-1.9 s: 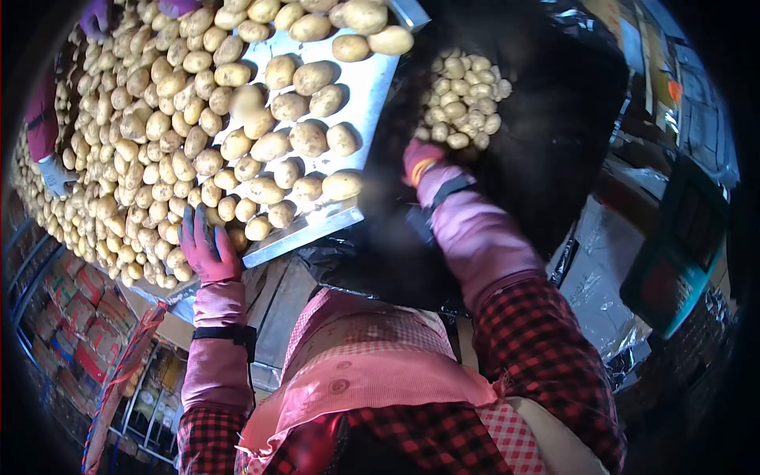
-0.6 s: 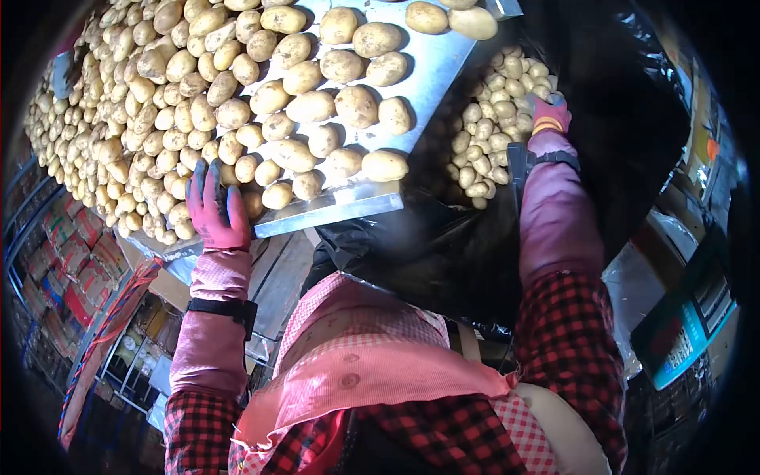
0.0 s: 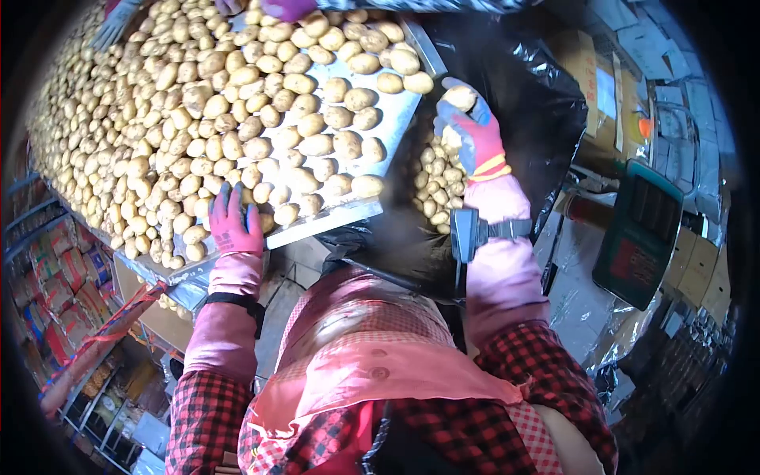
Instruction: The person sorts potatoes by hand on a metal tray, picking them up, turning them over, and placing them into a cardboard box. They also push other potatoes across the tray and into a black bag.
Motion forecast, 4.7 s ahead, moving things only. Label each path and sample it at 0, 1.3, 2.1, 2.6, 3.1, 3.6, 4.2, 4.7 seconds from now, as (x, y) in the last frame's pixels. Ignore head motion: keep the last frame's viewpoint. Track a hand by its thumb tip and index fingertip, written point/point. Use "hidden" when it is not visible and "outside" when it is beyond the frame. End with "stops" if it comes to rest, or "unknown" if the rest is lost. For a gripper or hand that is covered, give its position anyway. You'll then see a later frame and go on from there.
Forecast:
round yellow potato: (460, 99) (130, 358) (145, 353) (140, 358) (153, 355) (119, 337) hidden hidden
round yellow potato: (451, 137) (150, 308) (137, 371) (136, 364) (164, 361) hidden hidden hidden
left hand: (252, 209)/(238, 186) (123, 375)/(115, 319) (155, 373)/(139, 335) (143, 372)/(136, 340) (146, 359)/(145, 344) (127, 356)/(124, 341) (166, 321)/(181, 319) (173, 259)/(177, 242)
right hand: (443, 110)/(448, 85) (138, 312)/(135, 281) (142, 377)/(125, 354) (141, 384)/(126, 340) (137, 368)/(135, 333) (178, 332)/(184, 313) (178, 358)/(171, 343) outside

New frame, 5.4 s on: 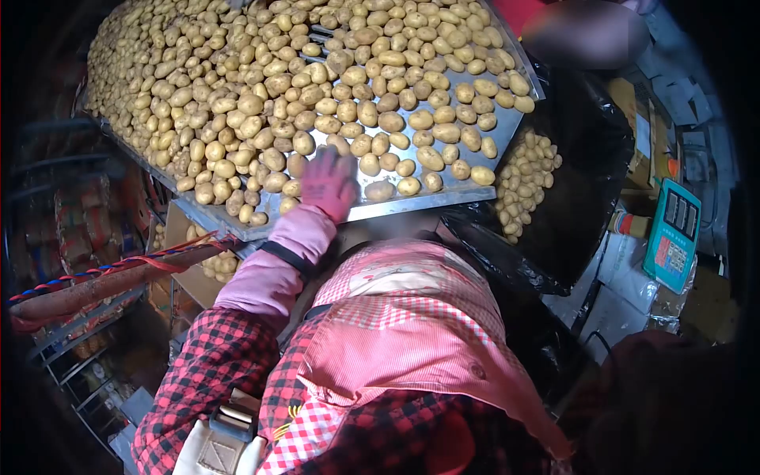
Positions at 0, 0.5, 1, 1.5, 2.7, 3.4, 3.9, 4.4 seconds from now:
handful of small potatoes: hidden hidden hidden hidden (333, 159) (297, 194) (278, 243) (294, 230)
left hand: (349, 185)/(347, 156) (330, 202)/(326, 178) (333, 228)/(330, 205) (325, 230)/(325, 210) (318, 144)/(340, 137) (276, 190)/(292, 179) (261, 239)/(274, 216) (277, 220)/(295, 211)
right hand: (532, 363)/(525, 331) (540, 183)/(532, 160) (412, 171)/(388, 140) (411, 152)/(395, 135) (472, 241)/(381, 121) (328, 144)/(230, 56) (280, 111)/(280, 80) (322, 95)/(309, 81)

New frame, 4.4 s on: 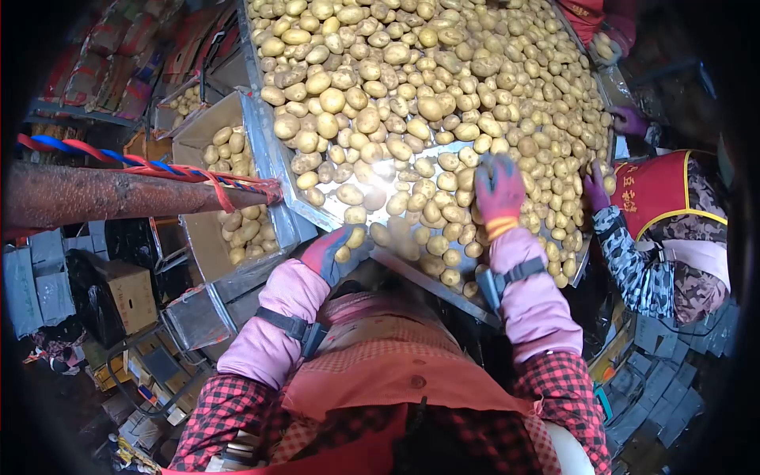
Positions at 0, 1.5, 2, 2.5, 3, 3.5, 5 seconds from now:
handful of small potatoes: (349, 245) (351, 249) (330, 248) (318, 249) (318, 256) (294, 249) (205, 256)
left hand: (343, 225)/(361, 227) (368, 257)/(374, 232) (320, 232)/(347, 225) (325, 249)/(338, 231) (309, 240)/(334, 236) (279, 232)/(308, 225) (184, 236)/(203, 222)
right hand: (475, 173)/(480, 153) (355, 239)/(354, 218) (435, 161)/(423, 144) (436, 231)/(433, 215) (429, 167)/(435, 168) (378, 305)/(384, 286) (345, 290)/(345, 268)

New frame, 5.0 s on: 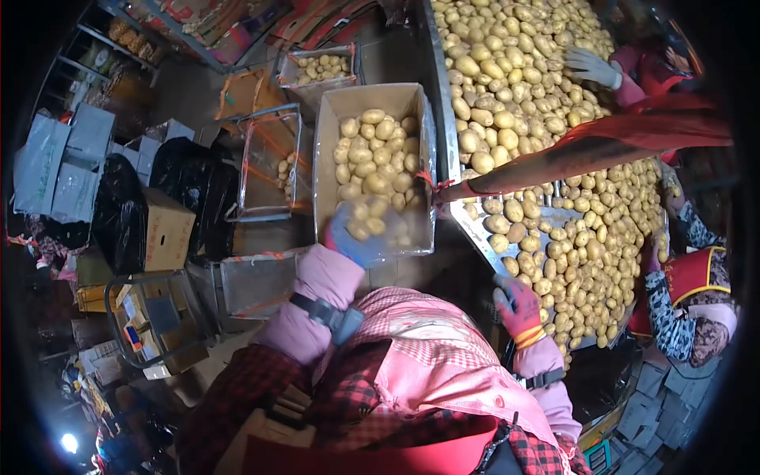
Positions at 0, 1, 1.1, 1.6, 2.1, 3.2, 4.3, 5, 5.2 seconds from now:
left hand: (353, 189)/(378, 186) (505, 235)/(496, 249) (521, 239)/(512, 253) (560, 287)/(552, 297) (561, 280)/(554, 289) (551, 257)/(569, 244) (538, 263)/(556, 246) (548, 296)/(563, 286) (579, 291)/(579, 272)
right hand: (495, 298)/(499, 279) (540, 367)/(545, 350) (550, 378)/(554, 362) (567, 340)/(585, 322) (585, 320)/(595, 309) (581, 310)/(588, 304) (577, 415)/(591, 415) (578, 305)/(591, 291) (584, 299)/(584, 287)

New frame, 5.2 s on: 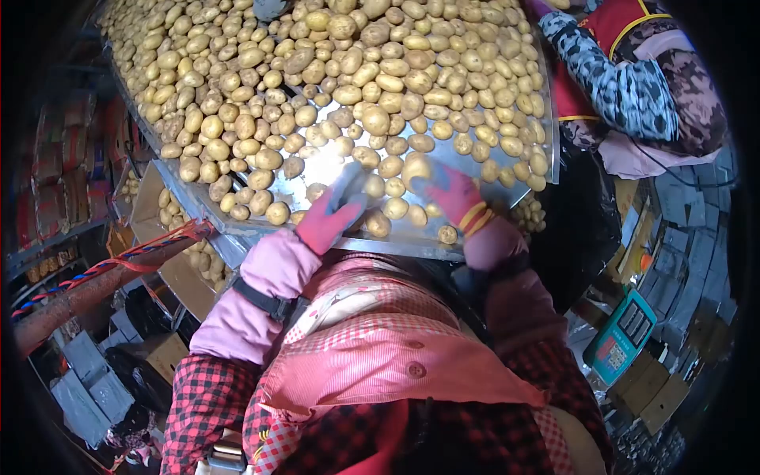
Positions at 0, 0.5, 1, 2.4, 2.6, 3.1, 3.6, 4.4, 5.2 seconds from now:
oval yellow potato: (372, 186) (284, 179) hidden (109, 293) hidden hidden hidden hidden hidden
left hand: (364, 205)/(364, 171) (265, 165)/(280, 156) (271, 175)/(283, 160) (133, 306)/(138, 289) (175, 286)/(188, 268) (292, 227)/(278, 195) (311, 178)/(315, 171) (309, 193)/(319, 182) (279, 187)/(308, 178)
right hand: (415, 185)/(421, 161) (397, 107)/(393, 78) (366, 135)/(372, 109) (357, 238)/(350, 240) (358, 253)/(350, 255) (406, 287)/(394, 283) (415, 191)/(411, 169) (371, 145)/(354, 106) (301, 228)/(296, 190)

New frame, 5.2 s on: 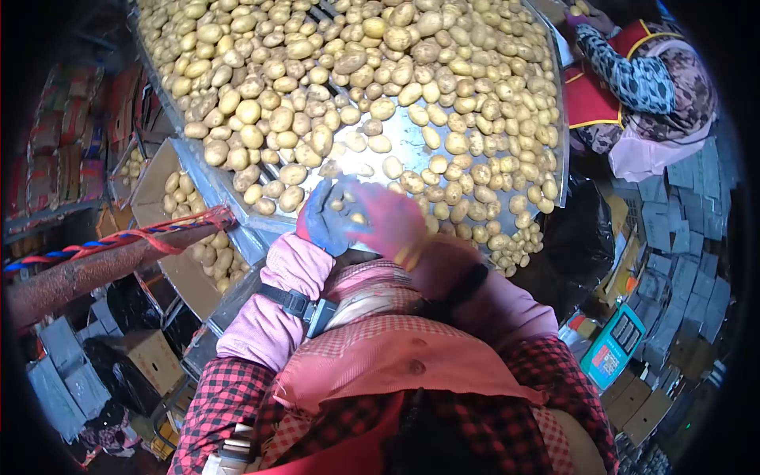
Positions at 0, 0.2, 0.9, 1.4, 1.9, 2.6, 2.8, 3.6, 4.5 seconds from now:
handful of small potatoes: (346, 210) (336, 202) (290, 224) (294, 217) (307, 220) (275, 259) (219, 309) hidden hidden
pair of small potatoes: hidden hidden hidden hidden hidden (338, 187) (273, 229) hidden hidden
left hand: (326, 183)/(356, 178) (322, 184)/(350, 175) (274, 212)/(298, 193) (315, 226)/(320, 208) (320, 227)/(332, 209) (250, 241)/(276, 227) (208, 298)/(222, 282) (209, 347)/(201, 336) (389, 204)/(401, 176)
right hand: (349, 226)/(349, 187) (439, 176)/(433, 151) (358, 103)/(354, 97) (358, 159)/(357, 128) (361, 178)/(364, 163) (342, 168)/(323, 160) (274, 213)/(256, 205) (280, 287)/(268, 275) unknown

